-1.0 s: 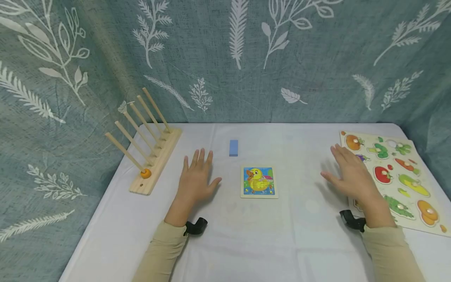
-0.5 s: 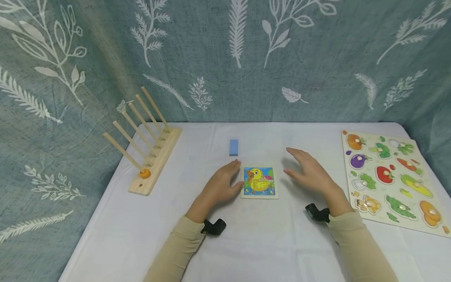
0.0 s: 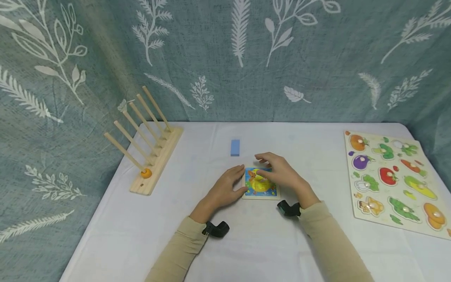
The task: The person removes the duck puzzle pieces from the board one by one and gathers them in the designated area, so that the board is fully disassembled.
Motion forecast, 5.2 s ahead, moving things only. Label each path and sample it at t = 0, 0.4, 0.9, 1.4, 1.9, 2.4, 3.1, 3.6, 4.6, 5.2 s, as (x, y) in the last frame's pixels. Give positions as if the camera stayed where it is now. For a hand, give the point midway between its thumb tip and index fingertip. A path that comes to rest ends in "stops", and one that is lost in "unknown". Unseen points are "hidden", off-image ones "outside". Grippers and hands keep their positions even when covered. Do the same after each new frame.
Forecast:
blue puzzle piece with orange duck beak: (250, 173) (250, 173) (251, 172) (252, 170) (270, 163) (287, 160) (290, 161) (290, 160) hidden (291, 161)
right hand: (246, 163) (239, 171) (238, 171) (241, 166) (258, 159) (277, 156) (280, 160) (282, 157) (262, 162) (246, 169)

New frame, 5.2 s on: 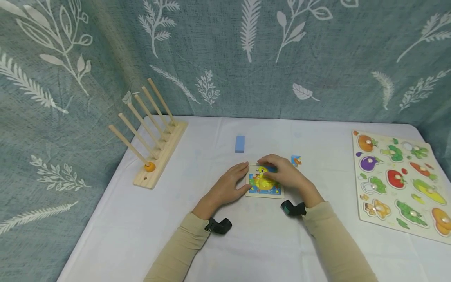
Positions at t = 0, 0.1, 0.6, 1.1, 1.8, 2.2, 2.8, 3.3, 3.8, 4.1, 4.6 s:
puzzle piece with yellow duck head: (263, 170) (263, 170) (263, 171) (262, 169) (265, 169) (272, 165) (296, 158) (308, 159) (313, 161) stops
right hand: (250, 167) (250, 168) (250, 171) (251, 169) (253, 167) (261, 163) (285, 157) (298, 158) (301, 159) stops

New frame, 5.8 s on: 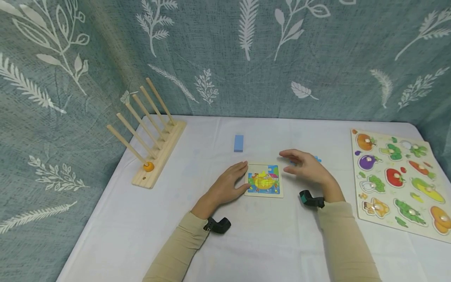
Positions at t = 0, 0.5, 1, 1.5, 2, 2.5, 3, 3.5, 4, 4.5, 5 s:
blue corner puzzle piece with green and pink patches: (273, 170) (273, 170) (274, 170) (273, 171) (273, 170) (285, 164) (318, 157) (327, 159) stops
right hand: (271, 161) (261, 168) (261, 173) (261, 173) (262, 168) (275, 161) (305, 155) (316, 157) (317, 158) (311, 155) (274, 157)

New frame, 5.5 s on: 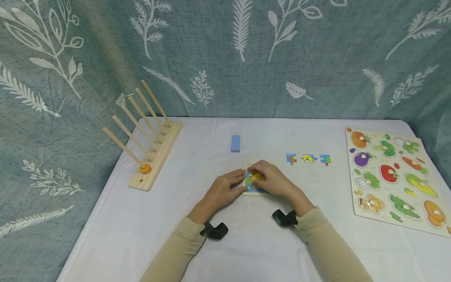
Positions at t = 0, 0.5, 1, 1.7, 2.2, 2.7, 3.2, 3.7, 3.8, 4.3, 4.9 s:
blue and yellow duck chest puzzle piece: (249, 178) (250, 178) (252, 177) (282, 171) (293, 174) stops
right hand: (241, 174) (239, 176) (241, 174) (269, 169) (279, 172) (280, 172) (281, 170) (271, 170) (267, 171) (250, 173) (250, 175)

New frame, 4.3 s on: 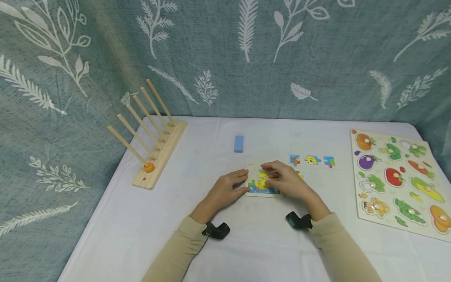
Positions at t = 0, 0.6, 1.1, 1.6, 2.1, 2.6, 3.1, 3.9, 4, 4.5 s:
yellow duck body puzzle piece: (264, 179) (263, 179) (261, 178) (265, 177) (293, 175) (315, 176) stops
right hand: (253, 173) (252, 176) (252, 175) (255, 172) (283, 170) (303, 171) (303, 172) (301, 170) (297, 171) (272, 174)

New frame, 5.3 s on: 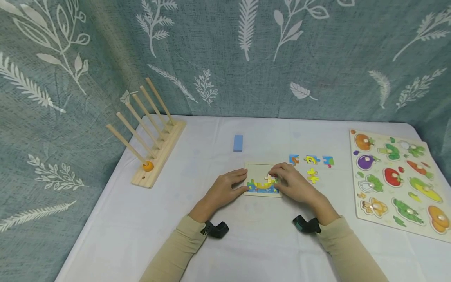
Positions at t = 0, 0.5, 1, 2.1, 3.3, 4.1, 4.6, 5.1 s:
multicolored duck tail puzzle piece: (271, 179) (271, 179) (275, 177) (329, 176) stops
right hand: (261, 178) (261, 178) (266, 174) (317, 172) (308, 172) (248, 179) (243, 183) (243, 183)

